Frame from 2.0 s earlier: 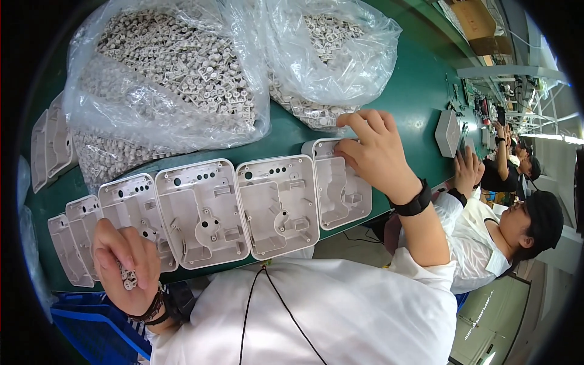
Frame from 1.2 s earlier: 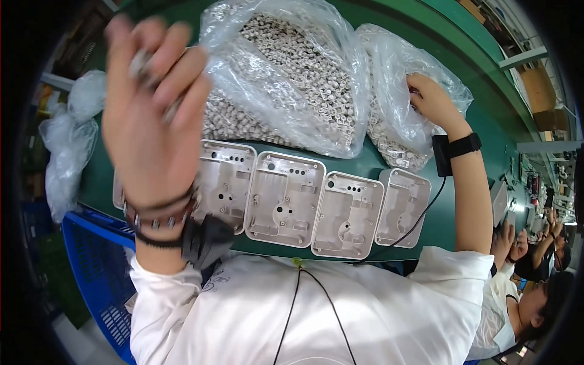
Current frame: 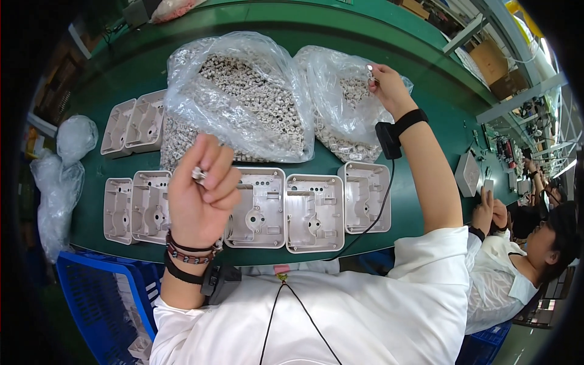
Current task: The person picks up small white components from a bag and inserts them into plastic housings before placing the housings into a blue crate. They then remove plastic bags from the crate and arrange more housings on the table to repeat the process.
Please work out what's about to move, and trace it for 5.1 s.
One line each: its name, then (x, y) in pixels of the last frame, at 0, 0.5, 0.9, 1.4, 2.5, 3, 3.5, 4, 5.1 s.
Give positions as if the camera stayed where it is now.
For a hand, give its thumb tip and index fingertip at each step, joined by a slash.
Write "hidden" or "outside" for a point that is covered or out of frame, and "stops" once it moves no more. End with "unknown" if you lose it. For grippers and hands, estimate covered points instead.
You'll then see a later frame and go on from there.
white plastic housing: (367, 197) (367, 197) (367, 197) (367, 197) (367, 197) (366, 199) (359, 183) stops
handful of small white components: (199, 174) (236, 195) (267, 212) (305, 231) (329, 214) hidden hidden hidden hidden
right hand: (370, 67)/(366, 68) (368, 64)/(366, 73) (374, 62)/(372, 68) (324, 249)/(339, 223) (375, 202)/(380, 189) (363, 178)/(358, 175) (360, 194)/(339, 164) (317, 196)/(287, 180) (306, 188)/(310, 184)

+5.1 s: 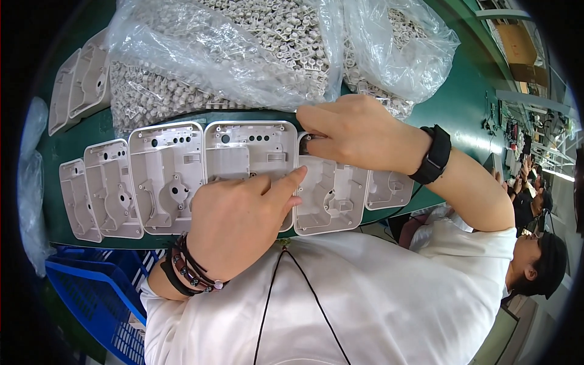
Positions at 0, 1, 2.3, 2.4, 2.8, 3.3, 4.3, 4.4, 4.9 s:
handful of small white components: hidden hidden hidden hidden (182, 242) (272, 208) (177, 189) (168, 192) hidden
left hand: (293, 205)/(300, 175) (306, 202)/(288, 177) (218, 205)/(209, 187) (219, 206)/(208, 186) (147, 207)/(192, 180) (302, 214)/(304, 195) (213, 189)/(213, 158) (199, 184)/(198, 154) (286, 227)/(287, 197)
right hand: (321, 145)/(327, 141) (330, 189)/(251, 154) (242, 127)/(235, 123) (244, 131)/(231, 128) (212, 223)/(191, 202) (309, 212)/(317, 208) (352, 151)/(352, 146) (351, 150)/(351, 146) (368, 174)/(365, 152)

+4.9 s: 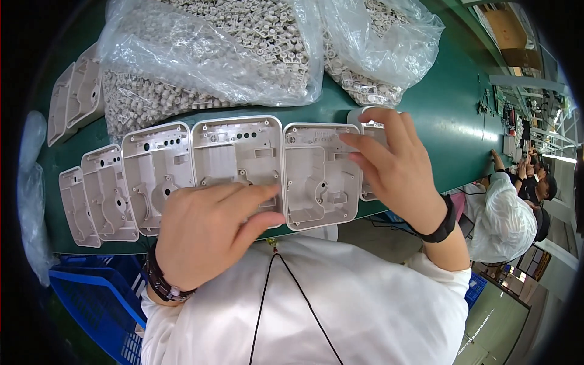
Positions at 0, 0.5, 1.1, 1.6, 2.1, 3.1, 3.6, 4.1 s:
white plastic housing: (376, 153) (376, 153) (392, 149) (462, 130) stops
white plastic housing: (321, 175) (323, 177) (329, 178) (431, 129) stops
white plastic housing: (237, 169) (237, 169) (237, 169) (237, 169) (255, 172) (324, 187) stops
white plastic housing: (160, 178) (160, 178) (160, 178) (160, 178) (177, 181) (247, 185) stops
white plastic housing: (109, 193) (109, 193) (109, 193) (109, 193) (120, 195) (171, 196) stops
white plastic housing: (78, 207) (78, 207) (78, 207) (79, 207) (83, 201) (113, 211) stops
handful of small white components: hidden hidden hidden hidden hidden (263, 254) (216, 234) (184, 218)
left hand: (276, 222)/(275, 191) (291, 213)/(290, 167) (272, 203)/(266, 168) (69, 186)/(65, 185) (104, 186)/(94, 187) (311, 260)/(297, 237) (230, 210)/(214, 194) (211, 214)/(196, 193)
right hand: (360, 164)/(354, 141) (331, 175)/(329, 135) (358, 182)/(359, 157) (446, 139)/(450, 124) (301, 215)/(292, 172) (325, 283)/(323, 214) (256, 142)/(249, 136) (244, 152)/(237, 147)

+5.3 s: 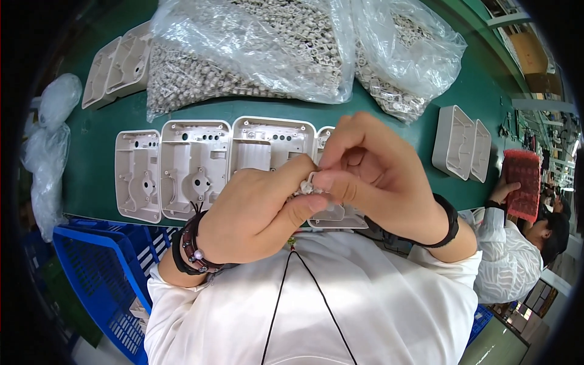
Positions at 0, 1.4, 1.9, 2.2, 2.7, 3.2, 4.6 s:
handful of small white components: (308, 187) (237, 191) (330, 144) (298, 97) (96, 85) hidden (47, 112)
left hand: (322, 203)/(305, 191) (263, 194)/(251, 170) (438, 151)/(384, 109) (428, 176)/(383, 113) (92, 92)/(106, 71) unknown
right hand: (323, 187)/(322, 161) (364, 153)/(361, 149) (438, 176)/(453, 168) (452, 175)/(476, 129) (295, 139)/(296, 133) (300, 139)/(288, 127) (205, 111)/(196, 105)

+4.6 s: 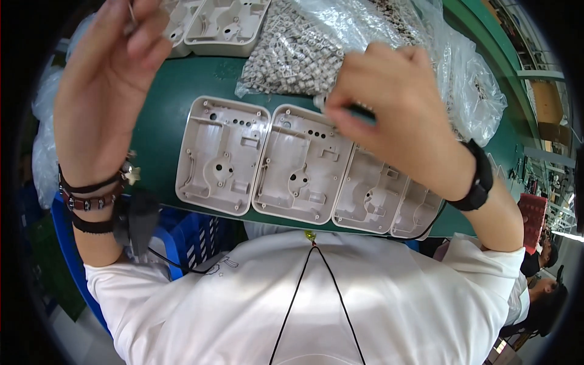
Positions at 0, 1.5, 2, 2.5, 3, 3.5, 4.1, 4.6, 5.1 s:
white plastic housing: (499, 190) (499, 190) (499, 190) (499, 190) (499, 190) (499, 190) (499, 190) (499, 190) (512, 197)
white plastic housing: (484, 179) (484, 179) (484, 179) (484, 179) (484, 179) (484, 179) (484, 179) (484, 179) (505, 189)
white plastic housing: (420, 203) (420, 203) (420, 203) (420, 203) (420, 203) (441, 197) (452, 194) (471, 187) (491, 183)
white plastic housing: (370, 190) (370, 190) (370, 190) (370, 190) (370, 190) (390, 184) (413, 189) (438, 188) (469, 178)
white plastic housing: (302, 165) (302, 165) (302, 165) (302, 165) (302, 165) (332, 172) (348, 180) (369, 185) (410, 185)
white plastic housing: (223, 156) (223, 156) (223, 156) (223, 156) (223, 158) (240, 167) (311, 175) (329, 175) (352, 174)
handful of small white components: (130, 13) (212, 76) hidden hidden hidden hidden hidden hidden hidden
left hand: outside (213, 57)/(221, 69) (175, 23)/(188, 30) (189, 35)/(195, 42) (194, 121)/(183, 123) (202, 123)/(197, 120) (261, 137)/(246, 133) (275, 133)/(263, 134) (305, 138)/(295, 143)
right hand: (346, 115)/(347, 108) (234, 85)/(229, 74) (245, 120)/(245, 117) (272, 125)/(258, 114) (449, 206)/(458, 188) (429, 215)/(447, 197) (432, 208)/(439, 189) (459, 203)/(462, 186) (482, 190)/(484, 178)

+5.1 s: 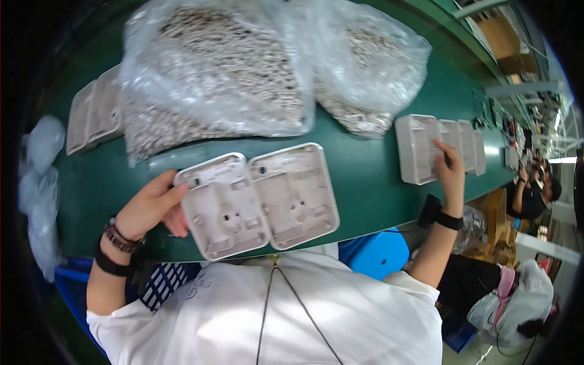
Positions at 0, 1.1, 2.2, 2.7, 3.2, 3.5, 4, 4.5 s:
white plastic housing: (294, 196) (313, 208) stops
white plastic housing: (222, 206) (243, 211) stops
white plastic housing: (106, 105) (108, 158) (182, 211) stops
white plastic housing: (80, 118) (81, 174) (129, 223) stops
few small white components: hidden hidden hidden hidden hidden (198, 50) (103, 168) (121, 174)
left hand: (185, 184)/(188, 189) (94, 161)/(89, 152) (143, 200)/(138, 193) (134, 180)/(148, 180) (173, 171)/(187, 182) (170, 166)/(176, 159) (103, 152)/(110, 142) (145, 187)/(155, 184)
right hand: (439, 157)/(437, 143) (350, 20)/(347, 17) (234, 40)/(229, 35) (234, 29)/(236, 33) outside/(225, 15) (189, 13)/(164, 52) (79, 131)/(86, 155) (80, 154)/(93, 172)

